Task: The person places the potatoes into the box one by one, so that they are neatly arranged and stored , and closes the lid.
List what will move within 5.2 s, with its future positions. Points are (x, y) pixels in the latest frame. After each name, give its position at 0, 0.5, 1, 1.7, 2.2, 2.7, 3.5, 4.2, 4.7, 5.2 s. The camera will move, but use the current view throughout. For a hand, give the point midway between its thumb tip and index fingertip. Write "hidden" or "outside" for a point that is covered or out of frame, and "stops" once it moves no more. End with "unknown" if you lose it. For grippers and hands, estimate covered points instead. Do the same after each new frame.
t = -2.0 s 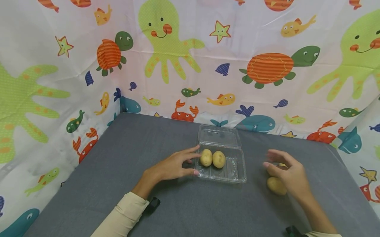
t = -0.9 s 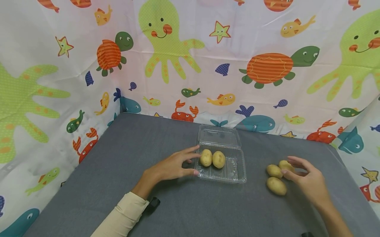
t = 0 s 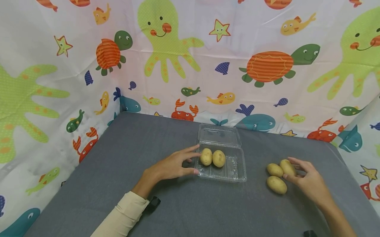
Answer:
yellow potato: (288, 168) (289, 168) (289, 169) (290, 170) (290, 168) (287, 164) (274, 160) (263, 158) (255, 158) (249, 158)
right hand: (284, 165) (286, 167) (286, 167) (287, 167) (289, 165) (285, 162) (272, 158) (262, 155) (254, 156) (248, 156)

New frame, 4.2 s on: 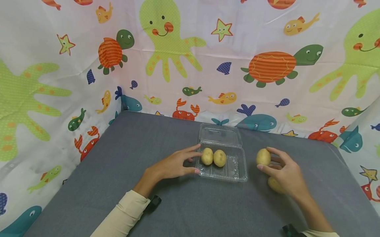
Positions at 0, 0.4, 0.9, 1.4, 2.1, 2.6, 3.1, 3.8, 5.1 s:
yellow potato: (264, 158) (256, 158) (250, 158) (245, 159) (237, 159) (235, 160) stops
right hand: (263, 155) (255, 156) (249, 156) (244, 157) (237, 157) (235, 158) (233, 159) (231, 160) (236, 157)

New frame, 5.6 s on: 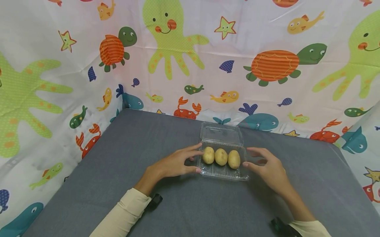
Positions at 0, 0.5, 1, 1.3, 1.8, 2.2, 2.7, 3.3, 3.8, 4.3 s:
right hand: (245, 155) (256, 156) (265, 159) (269, 160) (272, 162) (273, 164) stops

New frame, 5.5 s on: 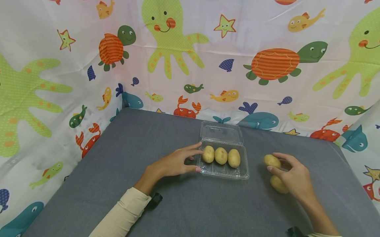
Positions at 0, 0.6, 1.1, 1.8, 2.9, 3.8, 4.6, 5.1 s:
yellow potato: (273, 161) (265, 161) (258, 160) (247, 162) (231, 164) (220, 165) (215, 164) (213, 164)
right hand: (270, 160) (262, 158) (256, 158) (245, 161) (229, 163) (219, 164) (214, 163) (213, 162)

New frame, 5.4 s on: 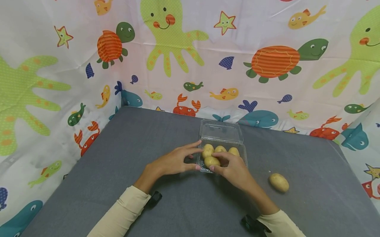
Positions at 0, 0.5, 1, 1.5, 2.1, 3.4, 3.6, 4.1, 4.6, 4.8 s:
right hand: (212, 160) (210, 161) (210, 161) (209, 161) (209, 161) (220, 160) (223, 160) (234, 161) (245, 163) (248, 164)

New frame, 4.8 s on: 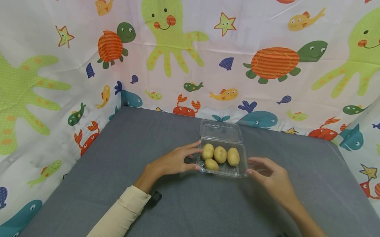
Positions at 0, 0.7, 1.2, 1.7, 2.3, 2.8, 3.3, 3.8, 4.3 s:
yellow potato: (278, 182) (278, 182) (278, 182) (278, 182) (277, 181) (278, 182) (276, 182) (275, 178) (271, 173)
right hand: (248, 165) (263, 166) (268, 169) (271, 172) (273, 174) (273, 177) (272, 178) (271, 175) (268, 170)

